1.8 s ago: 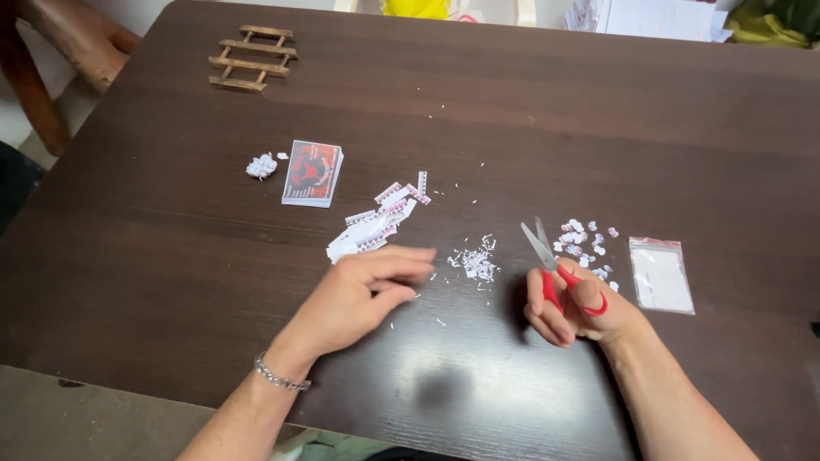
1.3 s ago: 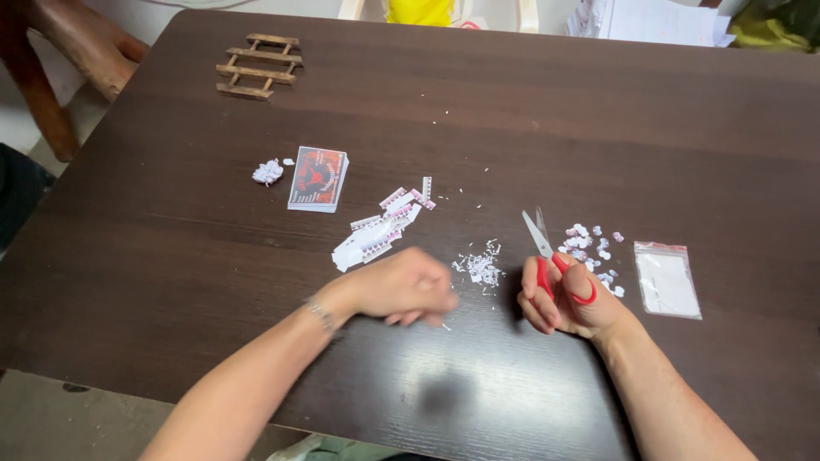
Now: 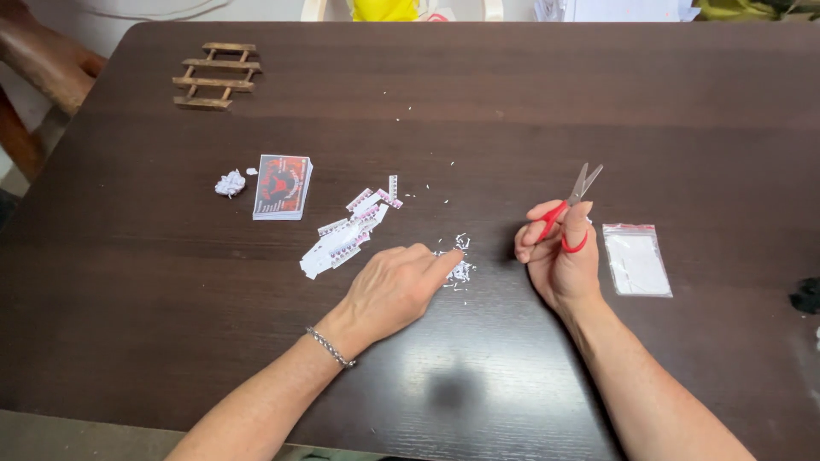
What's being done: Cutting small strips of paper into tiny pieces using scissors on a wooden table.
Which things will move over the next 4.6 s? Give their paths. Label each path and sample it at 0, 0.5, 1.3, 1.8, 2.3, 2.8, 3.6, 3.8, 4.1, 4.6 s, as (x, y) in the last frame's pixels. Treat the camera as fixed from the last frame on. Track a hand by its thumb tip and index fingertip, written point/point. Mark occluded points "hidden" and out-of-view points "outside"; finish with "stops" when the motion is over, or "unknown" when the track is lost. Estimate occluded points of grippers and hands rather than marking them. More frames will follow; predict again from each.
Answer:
red-handled scissors: (569, 211) (556, 212) (485, 258) (493, 251) (452, 294) (450, 291) (452, 292) (452, 292) (453, 293) (459, 291)
tiny printed paper piece: hidden hidden (448, 261) (451, 261) (439, 251) (439, 256) (437, 259) (436, 259) (433, 254) (423, 251)
left hand: (441, 274)/(460, 253) (430, 265)/(432, 232) (434, 268)/(432, 234) (442, 267)/(449, 263) (432, 251)/(440, 255) (435, 255)/(439, 265) (438, 267)/(434, 276) (436, 268)/(435, 275) (433, 261)/(433, 261) (416, 254)/(421, 245)
right hand: (590, 202)/(532, 211) (541, 206)/(519, 216) (454, 273)/(462, 243) (459, 271)/(466, 245) (419, 316)/(435, 322) (420, 311)/(438, 322) (424, 309)/(443, 323) (423, 309)/(446, 324) (420, 314)/(455, 328) (434, 328)/(440, 313)

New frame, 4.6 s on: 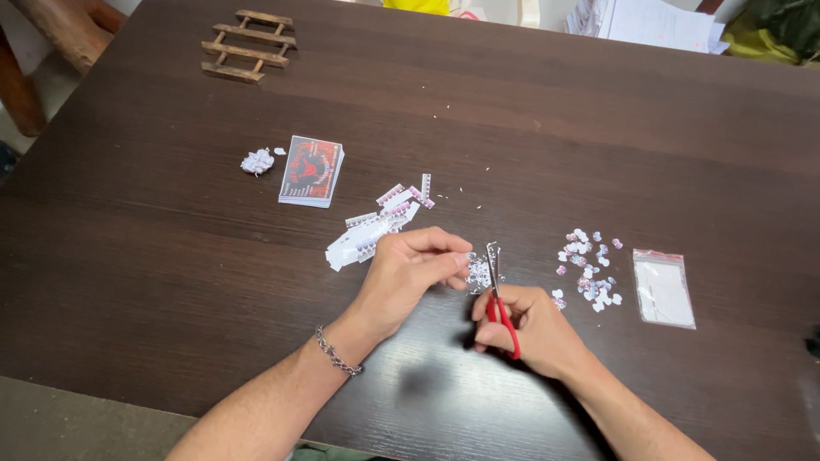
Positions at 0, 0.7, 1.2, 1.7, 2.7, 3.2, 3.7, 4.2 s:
tiny printed paper piece: (470, 257) (481, 265) (483, 267) (482, 264) (478, 265) (479, 269) stops
left hand: (464, 259)/(468, 251) (476, 273)/(477, 260) (478, 274)/(479, 260) (476, 272)/(477, 258) (470, 264)/(459, 239) (473, 275)/(463, 247) stops
right hand: (470, 336)/(473, 320) (457, 325)/(468, 322) (457, 324)/(467, 325) (459, 322)/(470, 329) (468, 334)/(479, 332) (460, 336)/(471, 329) (458, 334)/(470, 330) (459, 332)/(474, 338)

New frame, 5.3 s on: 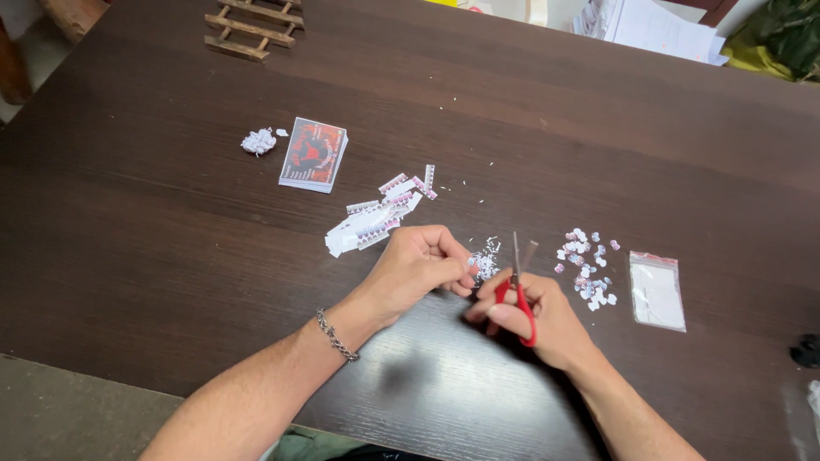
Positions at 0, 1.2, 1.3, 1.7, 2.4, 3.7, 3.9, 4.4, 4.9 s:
red-handled scissors: (515, 287) (492, 296) (492, 296) (492, 295) (493, 295) (506, 331) (513, 360) (508, 358) (509, 352)
tiny printed paper piece: (471, 265) (485, 260) (484, 259) (485, 260) (484, 258) (454, 227) hidden hidden hidden
left hand: (469, 270)/(471, 267) (480, 270)/(480, 250) (479, 270)/(480, 250) (481, 269)/(481, 251) (478, 257)/(466, 233) (450, 225)/(430, 206) (491, 257)/(489, 235) (549, 244)/(554, 219) (488, 327)/(489, 324)
right hand: (482, 312)/(475, 297) (461, 317)/(471, 311) (460, 316)/(470, 313) (458, 316)/(469, 318) (459, 316)/(476, 328) (486, 387)/(487, 362) (546, 411)/(485, 399) (521, 413)/(491, 398) (509, 382)/(495, 391)

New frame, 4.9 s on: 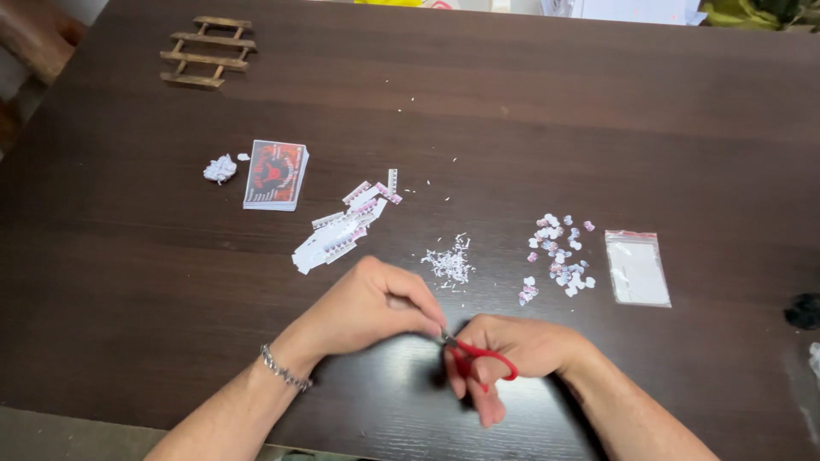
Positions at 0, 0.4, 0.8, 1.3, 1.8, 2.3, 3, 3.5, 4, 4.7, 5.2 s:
red-handled scissors: (469, 352) (543, 257) (553, 234) (547, 238) (536, 245) (533, 246) (505, 258) (484, 273) (452, 300) (453, 299) (442, 313)
short pink-printed paper strip: hidden hidden hidden hidden hidden (402, 226) (447, 266) (441, 243) (449, 257) (448, 260) (430, 257)
left hand: (441, 331)/(440, 327) (424, 299)/(445, 303) (427, 224)/(431, 198) (339, 267)/(328, 192) (363, 232)/(380, 195) (400, 239)/(432, 211) (434, 272)/(428, 231) (425, 251)/(432, 245) (439, 264)/(439, 275) (437, 262)/(439, 271) (424, 256)/(428, 263)
right hand: (467, 384)/(461, 393) (590, 273)/(507, 298) (591, 238)/(516, 252) (581, 240)/(511, 258) (571, 252)/(502, 271) (563, 250)/(497, 271) (459, 274)/(473, 247) (445, 293)/(447, 276) (419, 319)/(436, 327) (420, 319)/(440, 335) (414, 342)/(424, 334)

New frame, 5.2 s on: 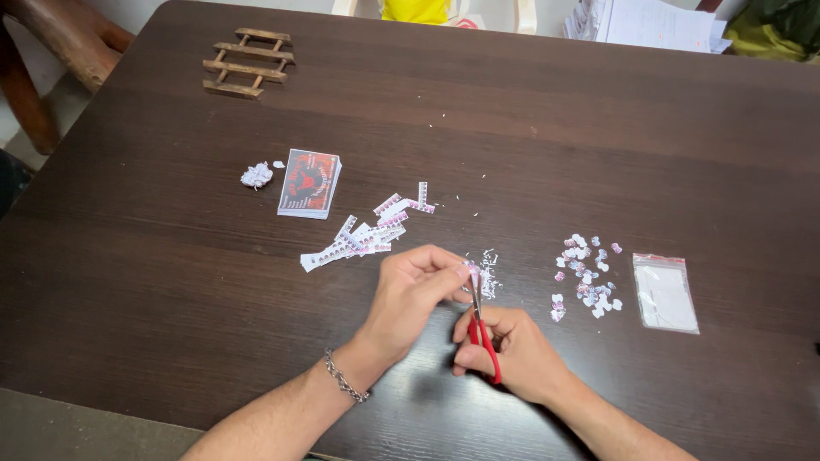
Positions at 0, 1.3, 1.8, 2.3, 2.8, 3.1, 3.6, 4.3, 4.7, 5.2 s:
short pink-printed paper strip: (473, 270) (475, 292) (474, 290) (467, 299) (455, 290) (470, 291) (470, 293) (471, 293) (462, 286) (463, 295)
left hand: (467, 269)/(470, 276) (475, 297)/(470, 326) (478, 296)/(467, 332) (466, 303)/(468, 313) (453, 294)/(452, 284) (463, 292)/(461, 286) (464, 295)/(462, 289) (463, 295)/(463, 291) (453, 286)/(462, 280) (461, 295)/(445, 277)
right hand: (451, 353)/(459, 346) (458, 349)/(471, 352) (452, 342)/(474, 359) (446, 354)/(477, 365) (466, 360)/(465, 345) (451, 361)/(465, 352) (452, 352)/(468, 353) (450, 351)/(473, 361) (450, 353)/(476, 363) (452, 365)/(468, 361)

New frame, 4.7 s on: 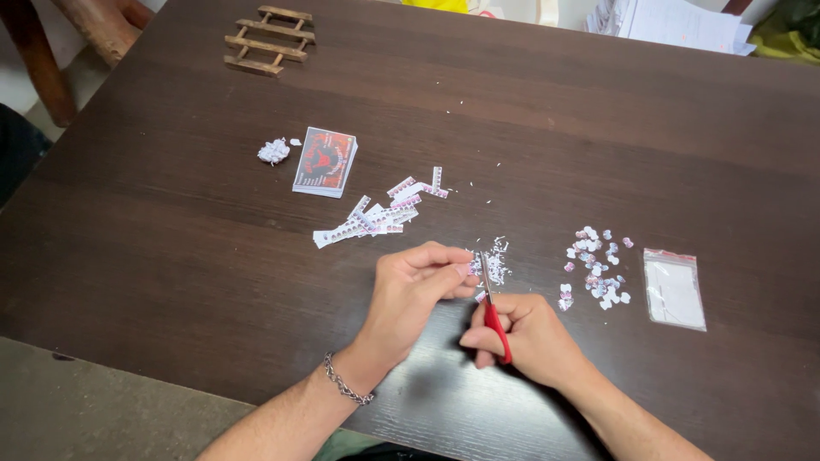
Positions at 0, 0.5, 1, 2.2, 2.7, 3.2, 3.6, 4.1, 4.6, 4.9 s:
red-handled scissors: (492, 311) (487, 317) (487, 317) (488, 316) (506, 300) (488, 311) (487, 310) (487, 310) (501, 305) (492, 308)
left hand: (466, 267)/(473, 262) (473, 276)/(457, 258) (472, 278)/(455, 258) (475, 280)/(454, 262) (465, 273)/(468, 264) (469, 271)/(475, 258) (472, 272)/(463, 258) (472, 274)/(460, 260) (466, 284)/(458, 261) (460, 279)/(464, 268)
right hand: (458, 334)/(482, 345) (458, 347)/(475, 343) (458, 344)/(476, 348) (455, 337)/(484, 352) (468, 325)/(483, 336) (460, 343)/(470, 332) (456, 339)/(473, 334) (452, 333)/(476, 340) (468, 338)/(477, 330) (467, 342)/(470, 326)

